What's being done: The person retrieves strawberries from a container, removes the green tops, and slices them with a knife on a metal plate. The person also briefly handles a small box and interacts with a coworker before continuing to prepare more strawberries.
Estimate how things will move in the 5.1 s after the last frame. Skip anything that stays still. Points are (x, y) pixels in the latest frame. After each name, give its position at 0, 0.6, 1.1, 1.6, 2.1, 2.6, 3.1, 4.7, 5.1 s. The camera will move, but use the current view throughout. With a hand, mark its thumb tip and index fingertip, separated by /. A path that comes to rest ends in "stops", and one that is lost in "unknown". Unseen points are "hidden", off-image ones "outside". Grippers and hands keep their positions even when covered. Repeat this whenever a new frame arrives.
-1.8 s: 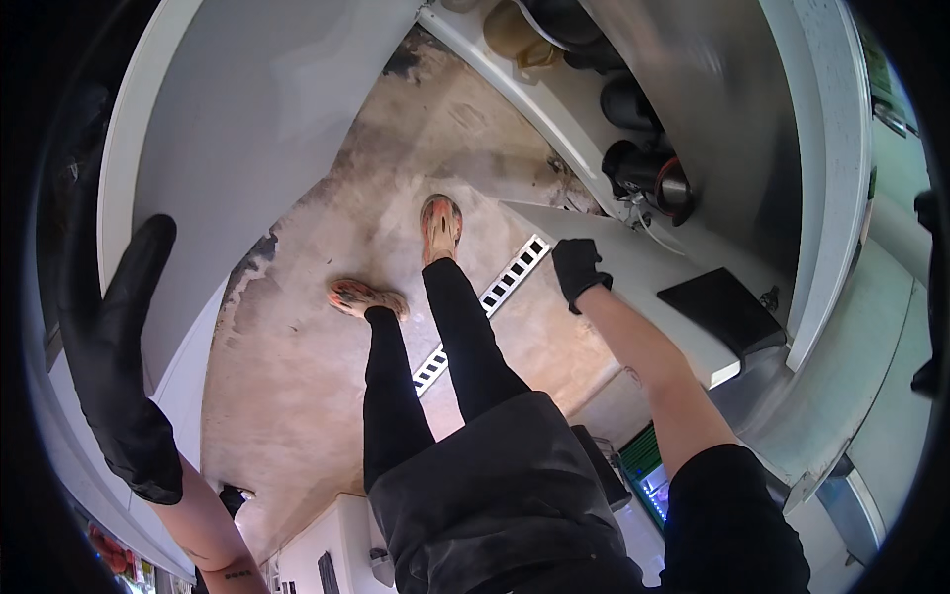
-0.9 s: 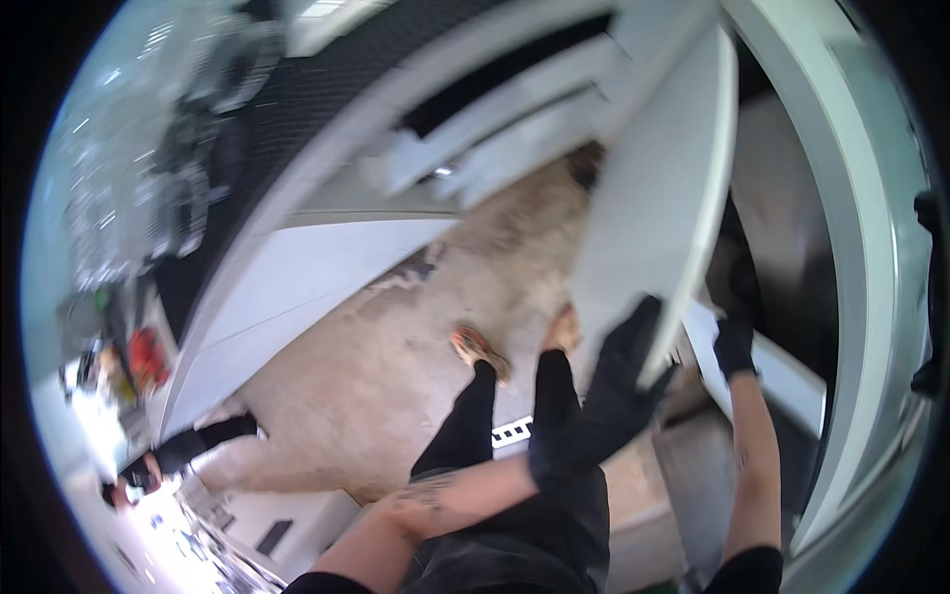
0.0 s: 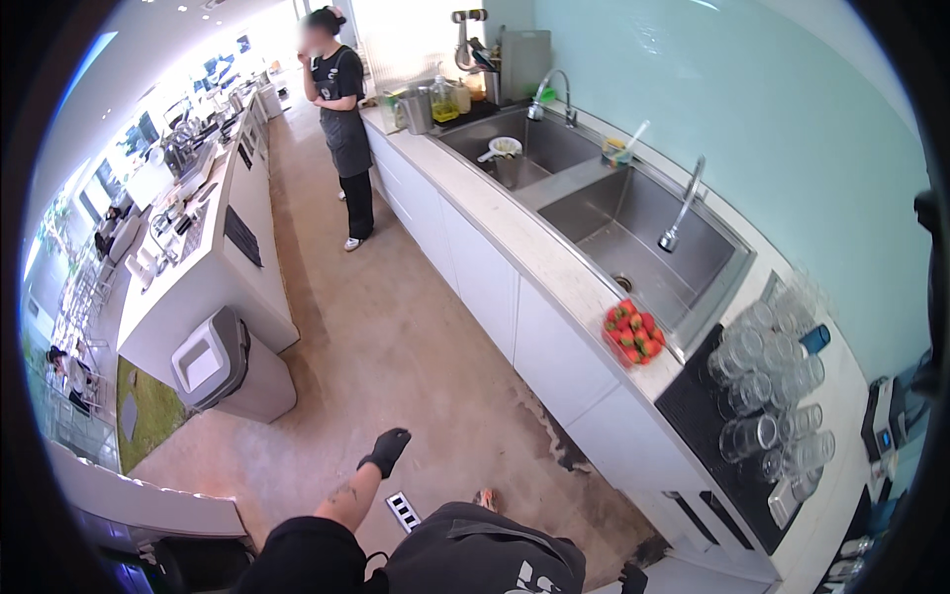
left hand: (414, 435)/(413, 433) (391, 448)/(394, 450) (384, 344)/(386, 350) (383, 266)/(386, 270) (477, 279)/(480, 286) (488, 350)/(485, 352) (519, 472)/(516, 468) unknown
right hand: (625, 567)/(621, 563) (563, 464)/(564, 461) (504, 297)/(501, 300) (494, 311)/(493, 313) (423, 411)/(430, 412) (355, 482)/(364, 496) (323, 521)/(330, 519) outside outside

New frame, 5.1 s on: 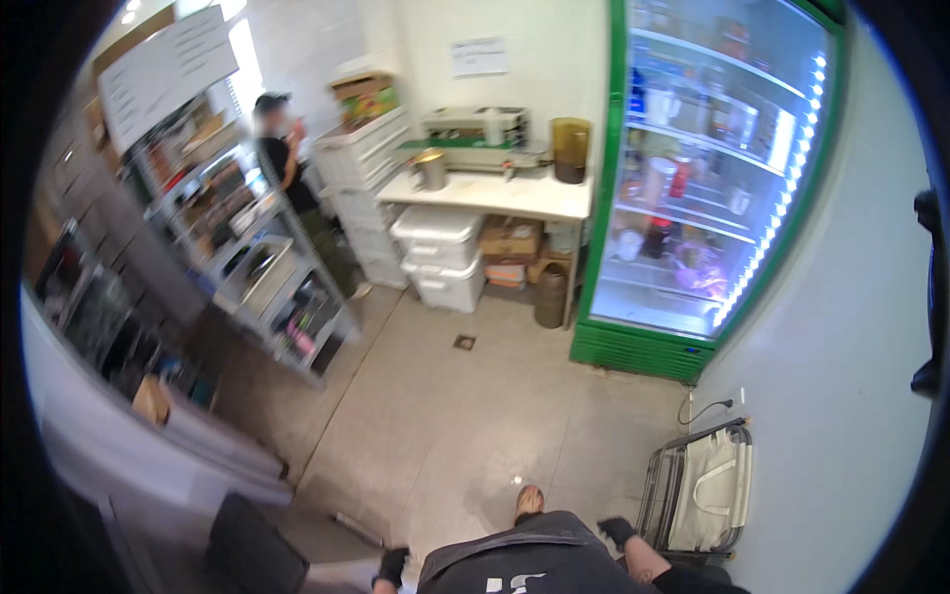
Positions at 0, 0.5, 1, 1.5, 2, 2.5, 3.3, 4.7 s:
left hand: (400, 544)/(405, 545) (436, 435)/(439, 439) (515, 312)/(516, 314) (622, 424)/(621, 426) (617, 544)/(611, 540) outside outside unknown
right hand: (593, 529)/(591, 528) (615, 441)/(615, 437) (546, 531)/(564, 523) (472, 561)/(476, 568) outside outside unknown

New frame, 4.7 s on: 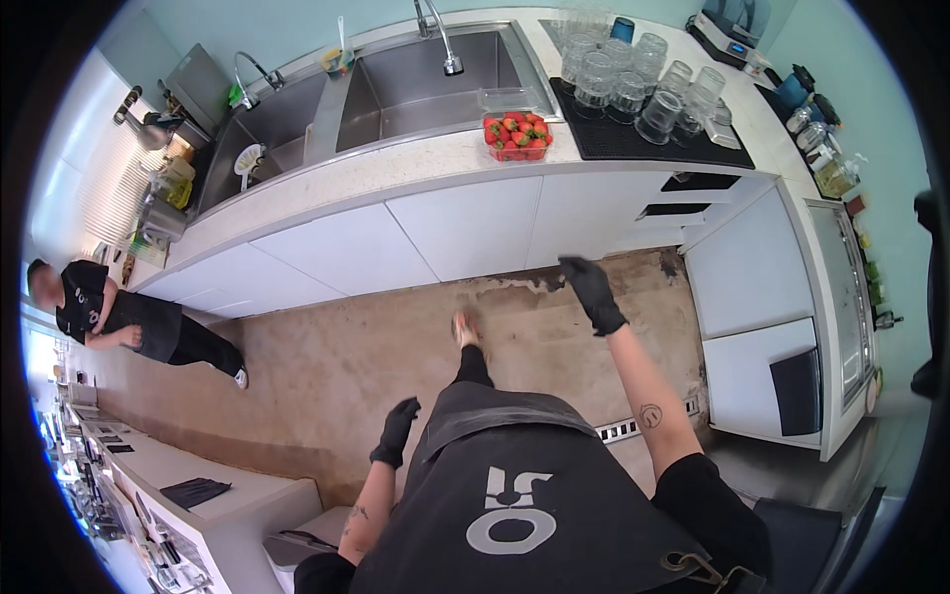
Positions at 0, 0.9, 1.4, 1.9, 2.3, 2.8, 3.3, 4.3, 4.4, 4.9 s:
whole strawberry: hidden (512, 125) (484, 119) (480, 109) (482, 110) (484, 113) (488, 120) (466, 132) (462, 133) (439, 140)
green strawberry top: hidden hidden (498, 117) (490, 108) (489, 108) (489, 109) (496, 117) (519, 98) (516, 98) (507, 105)
left hand: (415, 403)/(418, 397) (481, 146)/(481, 126) (475, 119)/(475, 112) (470, 106)/(482, 106) (468, 100)/(488, 105) (472, 104)/(493, 108) (490, 121)/(499, 124) (457, 120)/(476, 128) (454, 121)/(472, 129) (433, 131)/(445, 136)
right hand: (563, 267)/(562, 260) (502, 139)/(511, 135) (482, 130)/(487, 112) (490, 110)/(489, 98) (479, 121)/(477, 90) (492, 113)/(487, 99) (497, 113)/(496, 110) (519, 97)/(522, 97) (516, 95)/(519, 95) (509, 105)/(509, 102)

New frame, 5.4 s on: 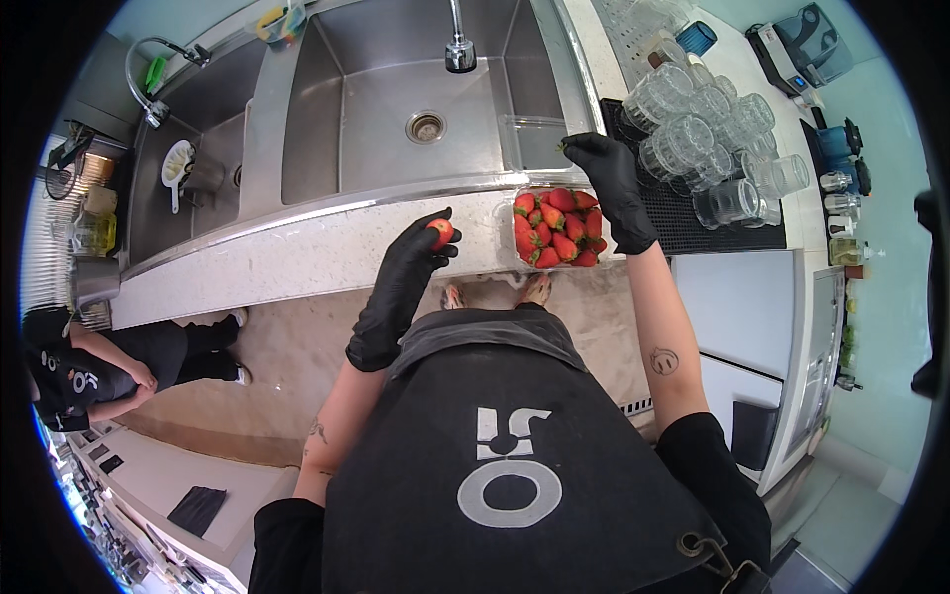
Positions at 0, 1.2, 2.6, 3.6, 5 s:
whole strawberry: (439, 233) (417, 235) (427, 451) hidden hidden
left hand: (436, 228)/(449, 214) (410, 242)/(422, 222) (424, 463)/(415, 436) (470, 500)/(472, 494) (469, 482)/(471, 475)
right hand: (567, 152)/(565, 142) (564, 164)/(559, 154) (520, 231)/(505, 228) (559, 321)/(562, 317) (565, 323)/(562, 325)

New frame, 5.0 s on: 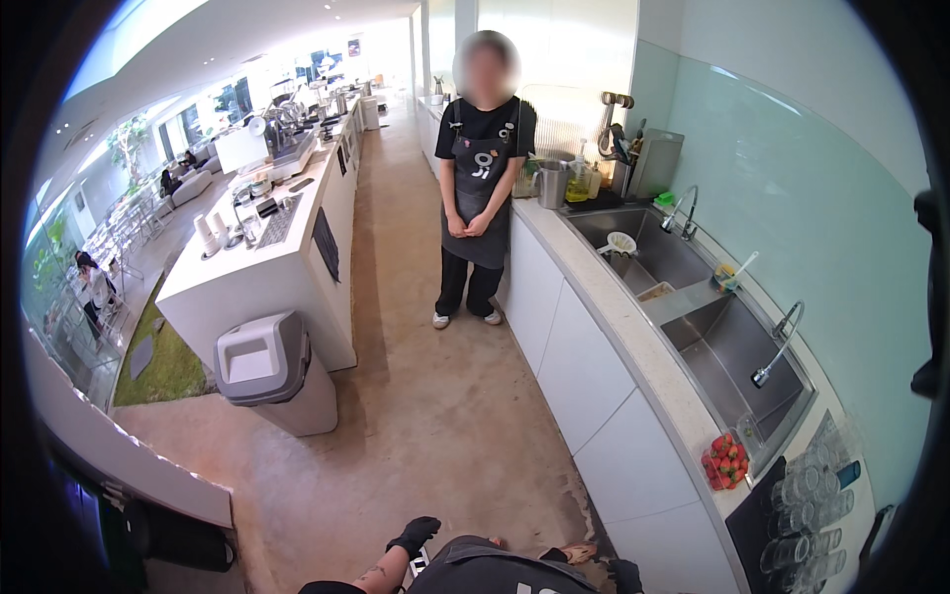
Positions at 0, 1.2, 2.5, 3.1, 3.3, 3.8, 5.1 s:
left hand: (438, 521)/(440, 523) (438, 522)/(438, 523) (441, 518)/(442, 520) (440, 520)/(441, 523) (440, 521)/(441, 524) (440, 521)/(441, 524) (579, 510)/(572, 509)
right hand: (612, 560)/(606, 561) (609, 564)/(605, 564) (615, 565)/(609, 565) (605, 575)/(605, 573) (605, 581)/(606, 573) (610, 581)/(611, 571) outside

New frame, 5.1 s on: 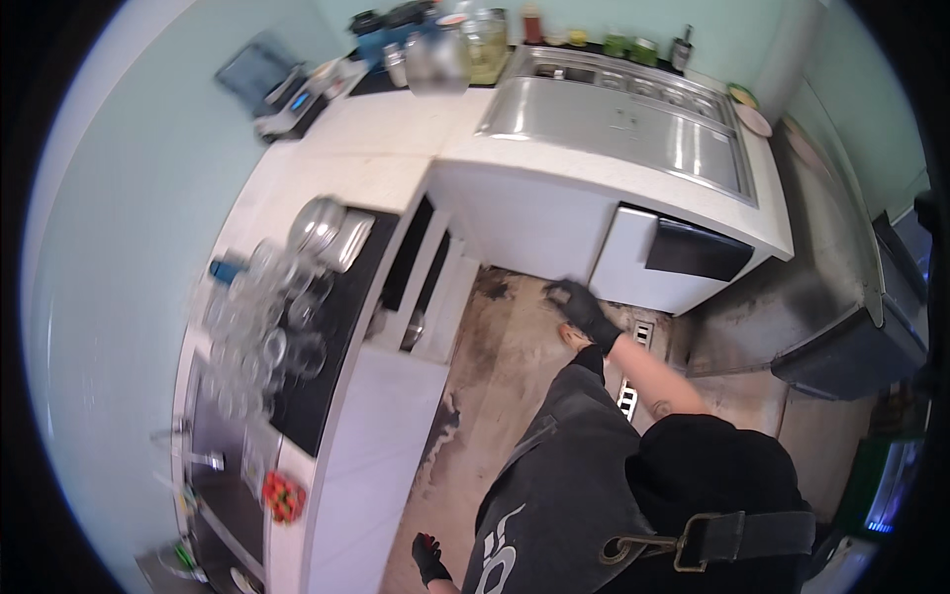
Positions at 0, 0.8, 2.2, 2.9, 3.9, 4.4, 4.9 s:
whole strawberry: (430, 542) (495, 279) (513, 310) (484, 382) outside hidden hidden
sliding steel lid: (675, 146) (674, 127) (630, 120) (630, 120) hidden hidden hidden
round metal plate: hidden (708, 176) (697, 180) (493, 183) outside (218, 578) hidden
cut strawberry piece: hidden hidden (688, 195) (500, 218) outside (201, 568) (197, 512)
left hand: (420, 536)/(425, 535) (499, 267)/(493, 272) (516, 303)/(512, 308) (477, 389)/(472, 379) outside (219, 591)/outside (198, 553)/(201, 556)
right hand: (550, 297)/(548, 289) (673, 155)/(694, 148) (709, 157)/(704, 153) (494, 144)/(484, 148) outside (207, 570)/(198, 566) (202, 517)/(196, 512)

